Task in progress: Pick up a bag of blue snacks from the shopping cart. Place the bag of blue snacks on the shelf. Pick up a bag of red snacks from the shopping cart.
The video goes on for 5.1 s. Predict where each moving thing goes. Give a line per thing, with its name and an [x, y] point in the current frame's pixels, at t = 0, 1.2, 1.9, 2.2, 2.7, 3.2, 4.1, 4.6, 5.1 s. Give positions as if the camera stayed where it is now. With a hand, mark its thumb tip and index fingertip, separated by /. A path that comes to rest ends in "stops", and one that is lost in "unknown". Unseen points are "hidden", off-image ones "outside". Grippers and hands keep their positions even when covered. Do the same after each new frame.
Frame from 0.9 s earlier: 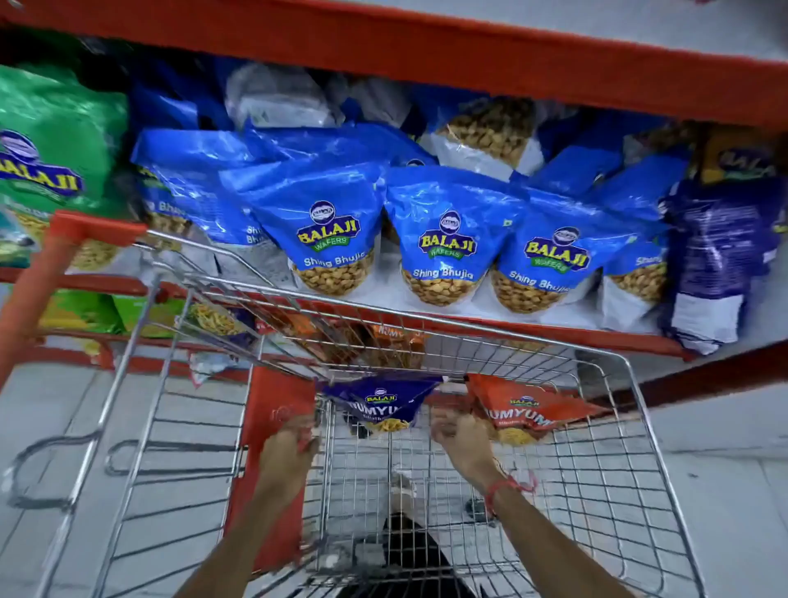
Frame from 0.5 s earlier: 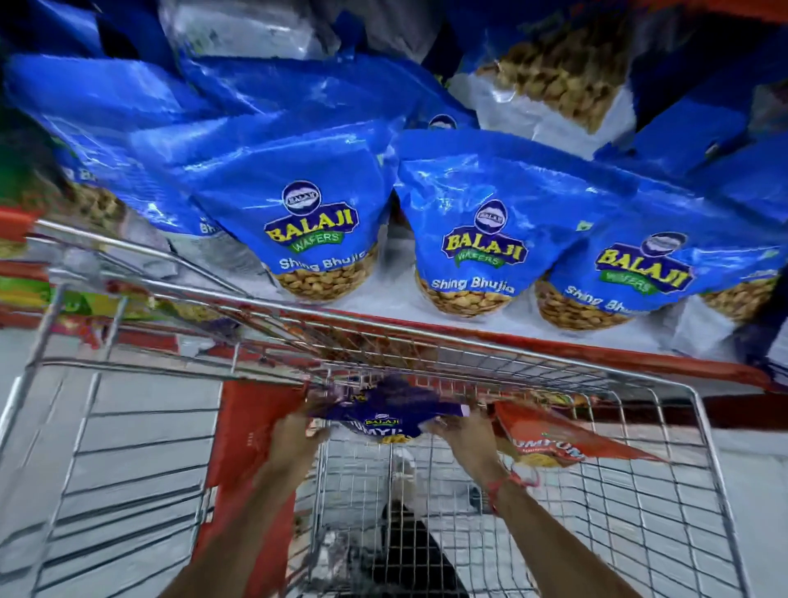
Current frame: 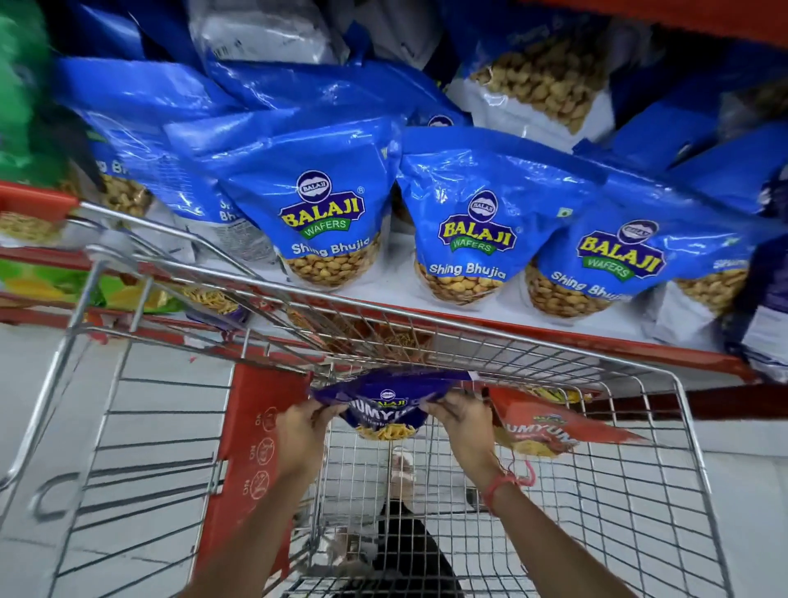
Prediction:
dark blue Numyums snack bag: [387, 404] hidden outside outside outside hidden hidden hidden hidden

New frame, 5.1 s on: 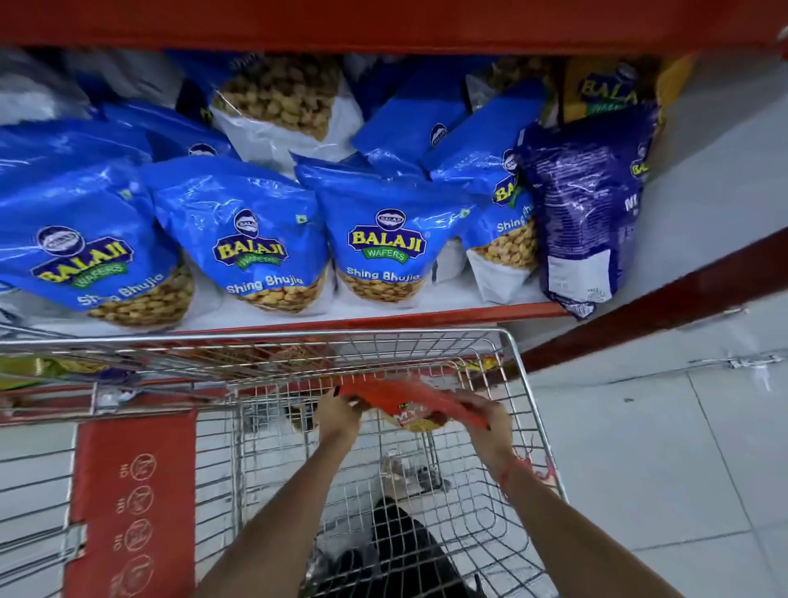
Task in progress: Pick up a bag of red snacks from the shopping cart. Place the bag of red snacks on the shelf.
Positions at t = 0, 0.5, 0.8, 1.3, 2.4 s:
red Numyums snack bag: [411, 404] [406, 409] [393, 385] hidden outside
left hand: [367, 402]/[361, 396] [347, 402]/[351, 395] [318, 369]/[320, 378] unknown
right hand: [452, 417]/[452, 400] [442, 410]/[446, 400] [448, 385]/[456, 396] unknown

